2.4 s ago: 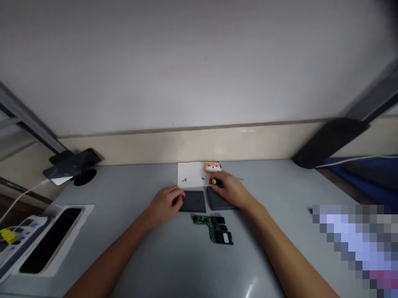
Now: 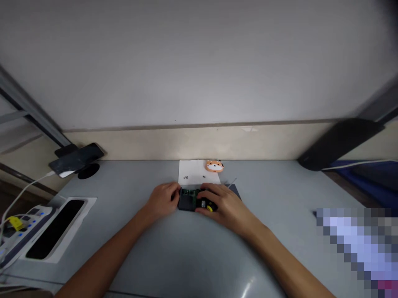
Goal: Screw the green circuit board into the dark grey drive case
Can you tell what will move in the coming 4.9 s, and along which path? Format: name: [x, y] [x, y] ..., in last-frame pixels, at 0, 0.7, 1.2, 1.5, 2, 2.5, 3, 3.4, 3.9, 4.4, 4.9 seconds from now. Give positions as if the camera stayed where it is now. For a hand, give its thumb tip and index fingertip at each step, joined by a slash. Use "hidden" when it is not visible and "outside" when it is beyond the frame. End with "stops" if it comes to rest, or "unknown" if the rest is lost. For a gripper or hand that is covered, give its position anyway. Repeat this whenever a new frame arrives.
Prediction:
black and yellow screwdriver: [212, 206] [212, 204] [214, 202] [214, 202] [213, 205] [217, 199] [262, 180] [234, 182] [229, 181] stops
left hand: [176, 193]/[181, 194] [177, 194]/[182, 194] [179, 193]/[182, 193] [179, 193]/[182, 193] [179, 194]/[182, 194] [177, 197]/[179, 198] [203, 212]/[208, 193] [201, 214]/[208, 197] stops
right hand: [199, 209]/[197, 199] [203, 213]/[196, 192] [203, 205]/[199, 192] [203, 207]/[200, 196] [201, 210]/[199, 199] [206, 202]/[203, 194] [257, 171]/[247, 172] [228, 173]/[224, 183] [225, 174]/[220, 178] stops

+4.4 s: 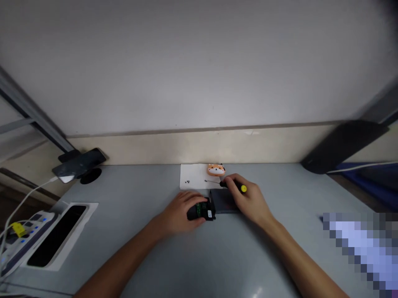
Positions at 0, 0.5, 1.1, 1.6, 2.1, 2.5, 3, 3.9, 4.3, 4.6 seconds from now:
left hand: [203, 221]/[210, 203] [203, 220]/[210, 204] [203, 219]/[210, 204] [203, 219]/[209, 204] [203, 218]/[209, 203] [204, 218]/[210, 203] [195, 200]/[198, 194] [195, 201]/[200, 200] [195, 203]/[200, 204] [196, 204]/[201, 204]
right hand: [227, 180]/[222, 183] [228, 178]/[224, 183] [231, 177]/[227, 183] [234, 175]/[228, 182] [237, 171]/[227, 180] [242, 169]/[231, 177] [241, 171]/[229, 183] [236, 174]/[227, 188] [236, 174]/[229, 189] [233, 178]/[231, 184]

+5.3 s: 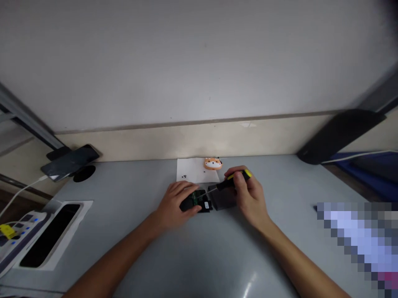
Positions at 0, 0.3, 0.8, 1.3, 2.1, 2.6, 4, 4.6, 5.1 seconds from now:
black and yellow screwdriver: [230, 182] [225, 183] [223, 182] [223, 183] [222, 186] [219, 185] [217, 179] stops
left hand: [199, 205]/[202, 189] [200, 210]/[204, 190] [201, 210]/[205, 193] [201, 209]/[204, 194] [201, 210]/[204, 196] [201, 210]/[203, 196] [201, 209]/[202, 196] [201, 209]/[203, 197] [200, 209]/[203, 200]
right hand: [234, 172]/[226, 177] [225, 175]/[222, 181] [222, 176]/[221, 182] [221, 175]/[220, 181] [217, 181]/[216, 184] [213, 182]/[213, 185] [206, 169]/[215, 177] [217, 168]/[213, 175] [219, 164]/[222, 173]

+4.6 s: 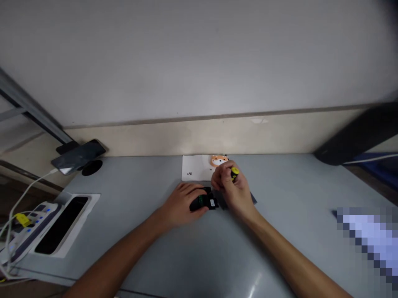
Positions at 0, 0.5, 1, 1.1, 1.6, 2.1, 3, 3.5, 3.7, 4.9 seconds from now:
right hand: [226, 167]/[221, 175] [228, 163]/[230, 172] [229, 167]/[233, 176] [228, 164]/[231, 174] [231, 166]/[231, 172] [230, 164]/[227, 171] [229, 164]/[231, 174] [236, 164]/[232, 173] [236, 160]/[230, 172] [235, 158]/[221, 162]

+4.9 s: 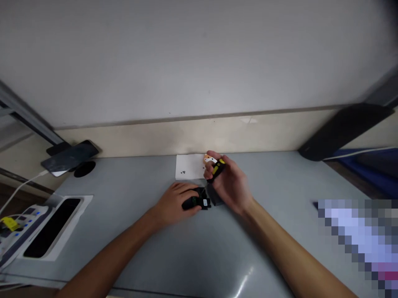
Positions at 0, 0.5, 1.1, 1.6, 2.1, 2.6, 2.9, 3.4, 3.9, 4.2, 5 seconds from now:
right hand: [224, 154]/[212, 158] [216, 160]/[213, 160] [218, 159]/[212, 162] [229, 152]/[218, 163] [220, 157]/[221, 167] [221, 159]/[223, 167] [223, 157]/[215, 165] [222, 158]/[214, 168] [208, 166]/[208, 169] [204, 169]/[214, 170] [223, 153]/[218, 165]

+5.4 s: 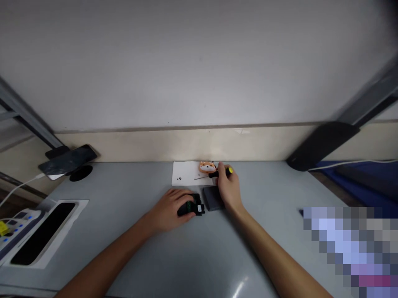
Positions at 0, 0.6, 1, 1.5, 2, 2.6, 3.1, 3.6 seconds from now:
black and yellow screwdriver: [216, 174] [222, 171] [226, 170] [214, 178] [211, 179] [210, 178] [207, 174] [204, 176]
left hand: [193, 214]/[197, 203] [188, 211]/[193, 196] [186, 209]/[191, 194] [181, 192]/[183, 189] [182, 191]/[184, 191] [183, 194]/[186, 193] [175, 187]/[179, 181] [179, 190]/[184, 192]
right hand: [221, 162]/[217, 172] [227, 160]/[221, 170] [231, 160]/[225, 169] [215, 164]/[213, 174] [213, 166]/[211, 177] [211, 166]/[211, 170] [209, 167]/[206, 167] [204, 172]/[203, 173]

